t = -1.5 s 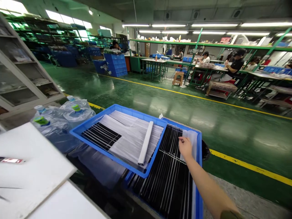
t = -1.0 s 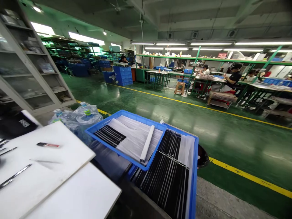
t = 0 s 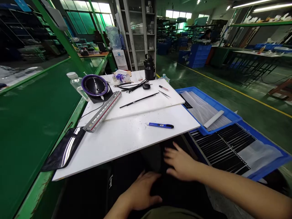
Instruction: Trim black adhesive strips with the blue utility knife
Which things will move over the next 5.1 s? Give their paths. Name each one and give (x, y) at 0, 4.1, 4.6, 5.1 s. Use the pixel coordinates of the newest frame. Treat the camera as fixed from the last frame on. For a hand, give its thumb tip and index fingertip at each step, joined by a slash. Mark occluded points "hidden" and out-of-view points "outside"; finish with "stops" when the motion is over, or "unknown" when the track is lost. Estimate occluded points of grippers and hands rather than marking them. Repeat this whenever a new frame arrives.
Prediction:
black adhesive strip: hidden (140, 126) (146, 139) (137, 138)
right hand: (170, 178)/(163, 173) (158, 114)/(152, 113) (147, 127)/(142, 137) (154, 125)/(147, 116)

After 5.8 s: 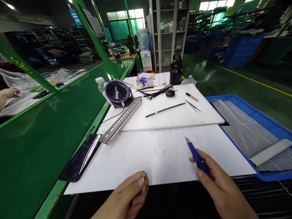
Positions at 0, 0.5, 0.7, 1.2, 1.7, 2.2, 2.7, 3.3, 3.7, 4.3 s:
blue utility knife: (198, 159) (174, 186) (175, 184) (188, 183) (192, 185) (179, 190) (179, 206) (199, 204) (197, 200) (194, 196)
black adhesive strip: (142, 186) (144, 198) (144, 197) (145, 197) (145, 197) hidden hidden (147, 212) (150, 216) (146, 201)
left hand: (145, 175)/(144, 193) (145, 186)/(148, 207) unknown
right hand: (199, 166)/(191, 152) (179, 193)/(170, 193) (180, 192)/(171, 190) (189, 192)/(182, 183) (191, 195)/(185, 184) (179, 202)/(173, 171) (182, 210)/(170, 204) (202, 208)/(190, 198) (198, 202)/(188, 195) (194, 198)/(185, 193)

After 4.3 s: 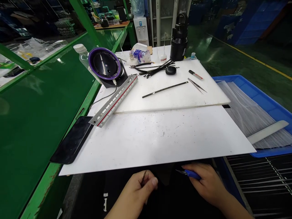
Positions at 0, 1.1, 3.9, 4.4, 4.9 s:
blue utility knife: (192, 174) (191, 173) (182, 182) (179, 174) (170, 173)
black adhesive strip: (143, 180) (146, 182) (133, 176) (135, 175) (138, 176)
left hand: (159, 182)/(156, 185) (162, 186)/(161, 189) (136, 165)/(144, 176) (139, 168)/(147, 176) (141, 167)/(146, 183)
right hand: (190, 174)/(181, 171) (191, 173)/(182, 168) (187, 185)/(179, 186) (178, 182)/(173, 183) (175, 181)/(163, 169)

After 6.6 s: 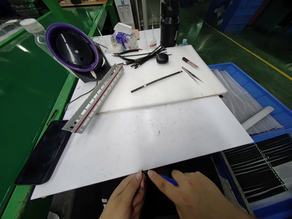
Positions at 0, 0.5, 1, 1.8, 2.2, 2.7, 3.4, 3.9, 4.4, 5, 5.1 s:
black adhesive strip: (141, 181) (141, 181) (141, 181) (141, 180) (141, 180) (142, 180) (141, 180) (141, 180) (140, 182) (140, 181) (137, 189)
right hand: (173, 197)/(151, 173) (175, 197)/(150, 172) (174, 199)/(149, 172) (178, 199)/(149, 172) (180, 198)/(150, 171) (172, 203)/(149, 172) (175, 201)/(150, 172) (169, 205)/(150, 172) (179, 196)/(152, 172) (179, 195)/(151, 171) (182, 193)/(154, 168)

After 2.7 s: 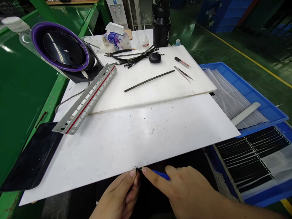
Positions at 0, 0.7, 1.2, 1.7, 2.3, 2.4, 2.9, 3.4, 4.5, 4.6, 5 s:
blue utility knife: (162, 175) (162, 175) (161, 176) (162, 176) (161, 175) (166, 174) (165, 175) (172, 181) (157, 175) (156, 176) (156, 173)
black adhesive strip: (136, 177) (135, 177) (135, 178) (134, 179) (134, 179) (131, 186) (127, 193) (126, 187) (132, 179) stops
left hand: (137, 167)/(137, 189) (136, 167)/(137, 188) (136, 168)/(137, 187) (135, 168)/(136, 186) (136, 170)/(137, 188) (136, 172)/(138, 190) (131, 175)/(136, 188) (128, 180)/(131, 200) (132, 171)/(134, 190) (133, 171)/(134, 191) (134, 170)/(136, 188)
right hand: (166, 197)/(144, 169) (169, 196)/(144, 169) (163, 200)/(144, 169) (173, 190)/(146, 169) (173, 190)/(145, 168) (176, 188)/(148, 165) (171, 189)/(147, 165) (181, 192)/(158, 174) (163, 191)/(138, 168) (163, 190)/(138, 168) (164, 187)/(138, 167)

